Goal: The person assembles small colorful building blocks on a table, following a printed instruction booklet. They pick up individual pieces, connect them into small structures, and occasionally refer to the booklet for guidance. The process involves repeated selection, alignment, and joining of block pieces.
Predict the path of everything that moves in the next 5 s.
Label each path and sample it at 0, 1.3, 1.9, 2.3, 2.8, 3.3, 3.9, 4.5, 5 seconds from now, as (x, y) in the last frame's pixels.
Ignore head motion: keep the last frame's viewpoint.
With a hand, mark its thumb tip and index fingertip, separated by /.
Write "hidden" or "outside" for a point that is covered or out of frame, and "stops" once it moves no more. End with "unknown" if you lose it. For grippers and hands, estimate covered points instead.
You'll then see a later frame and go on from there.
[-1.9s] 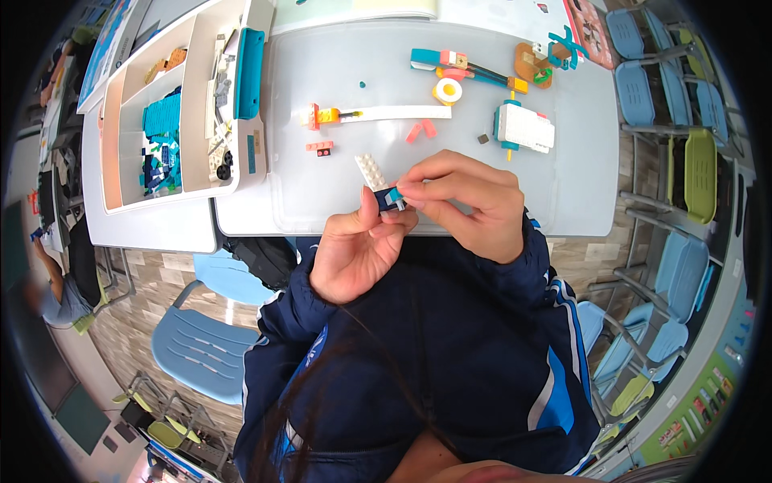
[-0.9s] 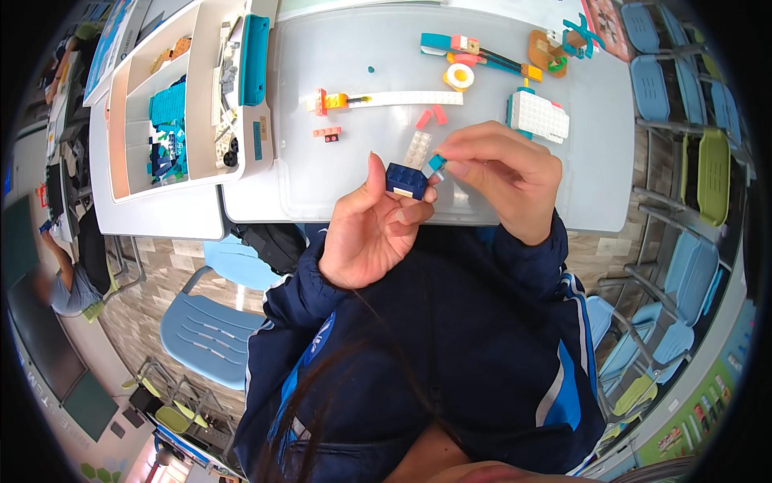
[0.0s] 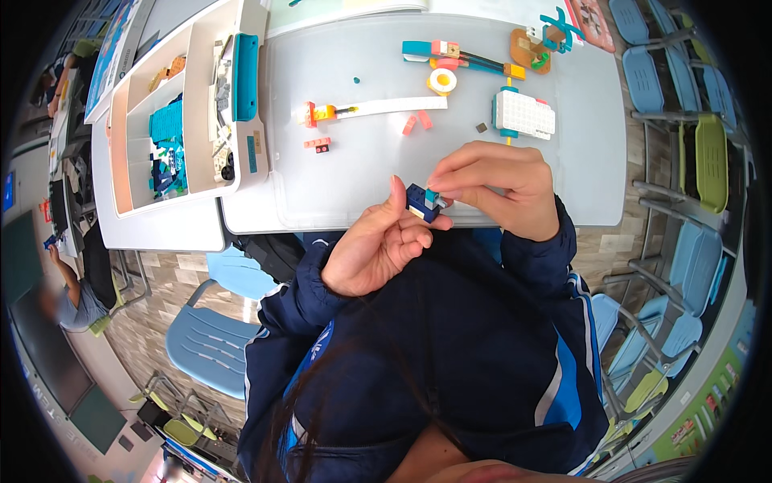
navy block assembly with white plate: (421, 203) (424, 169) (435, 173) (435, 173) (435, 173) (426, 170) (425, 167) (427, 181) (423, 183)
small teal and white block piece: (433, 197) (422, 188) (417, 174) (417, 174) (417, 174) (422, 181) (423, 181) (423, 197) (419, 199)
small coral pink brick: (409, 124) (409, 124) (404, 118) (405, 150) (407, 155) (411, 167) (414, 172) (416, 183) (403, 187)
small coral pink brick: (423, 120) (423, 120) (424, 117) (426, 129) (438, 169) (433, 167) (426, 170) (429, 189) (424, 192)
left hand: (378, 173)/(437, 201) (399, 175)/(407, 172) (408, 126)/(403, 113) (396, 154)/(405, 140) (399, 166)/(411, 148) (395, 176)/(410, 159) (396, 182)/(420, 163) (392, 199)/(427, 176) (399, 204)/(420, 181)
right hand: (454, 187)/(436, 180) (445, 190)/(436, 180) (458, 136)/(431, 117) (442, 143)/(433, 132) (454, 182)/(451, 167) (452, 179)/(445, 163) (447, 178)/(441, 166) (439, 203)/(436, 189) (434, 205)/(432, 192)

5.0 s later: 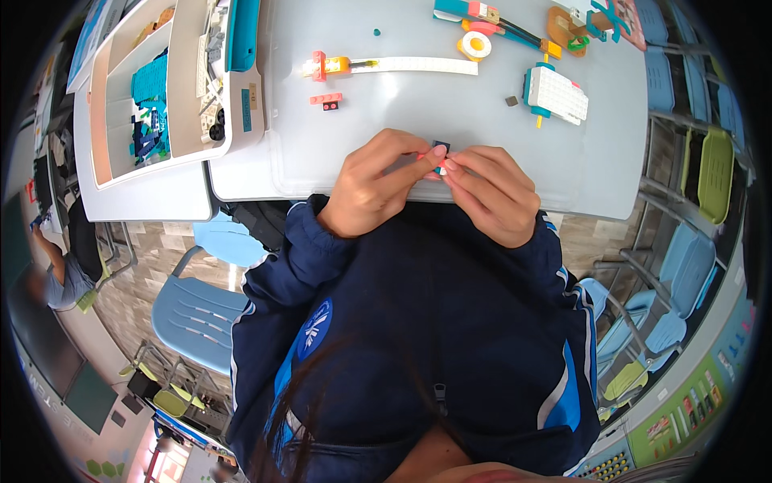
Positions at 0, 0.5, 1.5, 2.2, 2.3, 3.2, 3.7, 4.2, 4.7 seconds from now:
navy block assembly with white plate: (443, 153) (434, 157) (428, 136) (430, 127) (430, 128) (425, 125) (418, 129) (417, 129) (429, 115)
small teal and white block piece: (439, 170) (434, 166) (422, 159) (424, 151) (424, 153) (419, 154) (420, 150) (421, 146) (422, 142)
small coral pink brick: (425, 157) (421, 155) (412, 152) (417, 146) (415, 147) (411, 149) (406, 154) (405, 152) (414, 135)
small coral pink brick: (446, 164) (441, 158) (431, 145) (435, 136) (433, 136) (427, 134) (420, 141) (420, 140) (432, 125)
coral pink brick with black piece: (327, 100) (327, 100) (327, 100) (327, 100) (331, 100) (335, 113) stops
left hand: (412, 173)/(442, 151) (408, 171)/(438, 150) (395, 165)/(408, 130) (325, 122)/(316, 92) (325, 122)/(319, 96) (339, 123)/(332, 109) stops
right hand: (453, 178)/(454, 165) (452, 184)/(447, 169) (446, 165)/(435, 148) (455, 161)/(433, 143) (451, 161)/(432, 145) (429, 164)/(426, 143) (426, 172)/(419, 149) (425, 170)/(417, 149) (435, 152)/(429, 129)

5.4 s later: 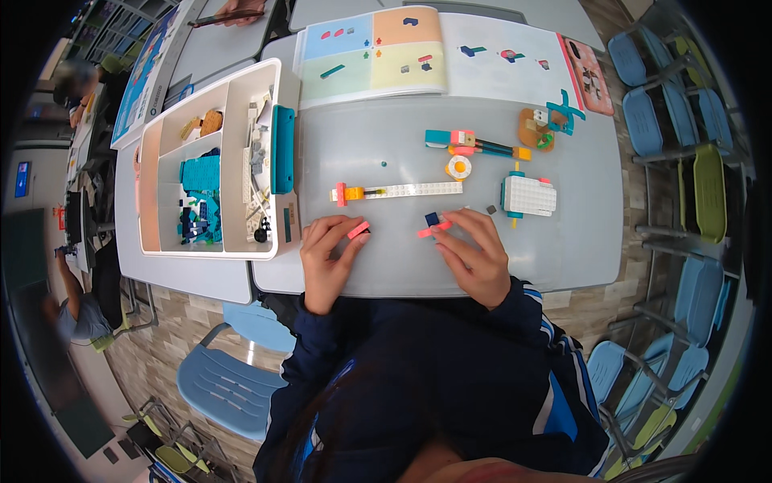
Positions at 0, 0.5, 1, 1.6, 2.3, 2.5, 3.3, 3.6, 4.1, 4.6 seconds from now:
right hand: (445, 245)/(436, 232) (447, 245)/(437, 231) (454, 242)/(439, 226) (453, 242)/(442, 220) (578, 244)/(600, 218) (617, 163)/(627, 144) (556, 110)/(565, 95) (549, 114)/(545, 83) (544, 121)/(529, 92) (547, 109)/(551, 80)

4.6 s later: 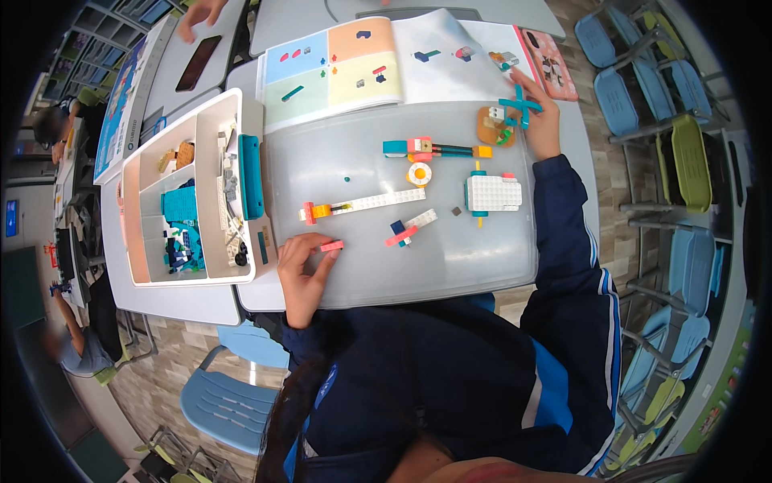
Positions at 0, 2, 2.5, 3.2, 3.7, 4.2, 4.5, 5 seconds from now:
printed instruction booklet: (398, 58) (418, 58) (417, 53) (415, 55) (408, 55) stops
right hand: (511, 103)/(513, 74) (270, 123)/(283, 100) (270, 115)/(283, 94) (283, 133)/(271, 114) (272, 122)/(267, 113) (549, 63)/(551, 48) (532, 108)/(545, 93) (525, 105)/(530, 88)

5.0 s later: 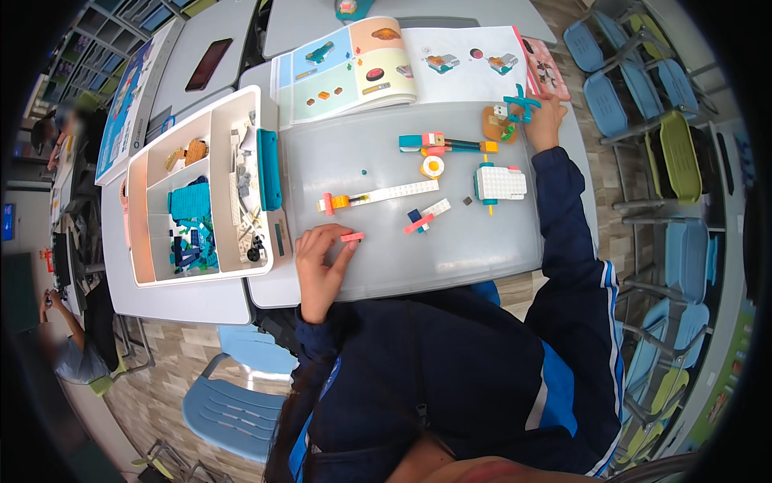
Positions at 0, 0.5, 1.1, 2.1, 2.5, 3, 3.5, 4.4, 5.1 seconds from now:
right hand: (520, 108)/(524, 91) (509, 37)/(508, 31) (291, 113)/(293, 109) (289, 111)/(287, 109) (287, 112)/(284, 109) (279, 118)/(285, 108) (341, 231)/(308, 183) (431, 229)/(419, 204) (435, 222)/(431, 201)

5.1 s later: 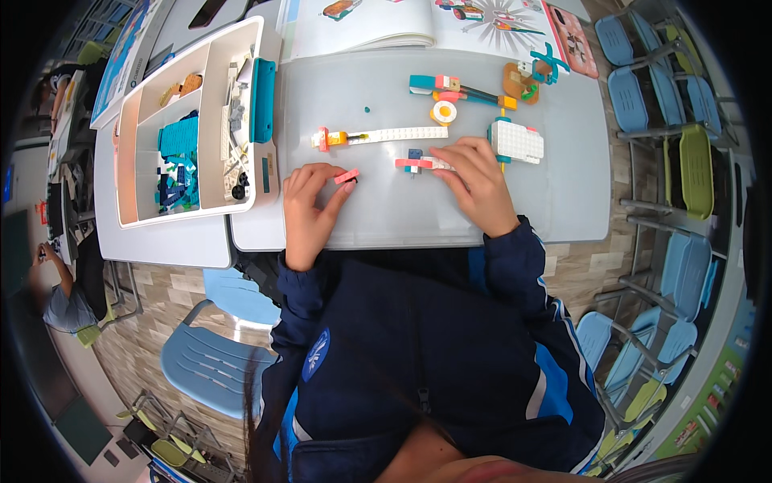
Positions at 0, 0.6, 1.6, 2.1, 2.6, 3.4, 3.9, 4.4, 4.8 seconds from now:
navy block assembly with white plate: (422, 159) (438, 147) (440, 148) (455, 147) (454, 147) (448, 148) (472, 139) stops
small teal and white block piece: (410, 169) (436, 130) (440, 126) (451, 130) (451, 125) (446, 129) (468, 120) (471, 121) hidden
small coral pink brick: (404, 163) (424, 135) (425, 129) (437, 133) (437, 131) (432, 134) (456, 125) stops
small coral pink brick: (423, 164) (448, 138) (451, 136) (463, 136) (462, 135) (459, 137) (480, 128) stops
left hand: (350, 184)/(341, 175) (350, 186)/(341, 176) (350, 186)/(341, 170) (356, 190)/(336, 158) (182, 192)/(164, 183) (217, 185)/(190, 129) (149, 182)/(141, 168) (159, 212)/(166, 210) (161, 209)/(168, 206)
right hand: (439, 173)/(436, 150) (460, 160)/(461, 148) (464, 163)/(463, 156) (476, 158)/(476, 152) (477, 159)/(477, 150) (472, 162)/(472, 153) (491, 153)/(492, 143) (495, 152)/(496, 141) (491, 156)/(491, 146)

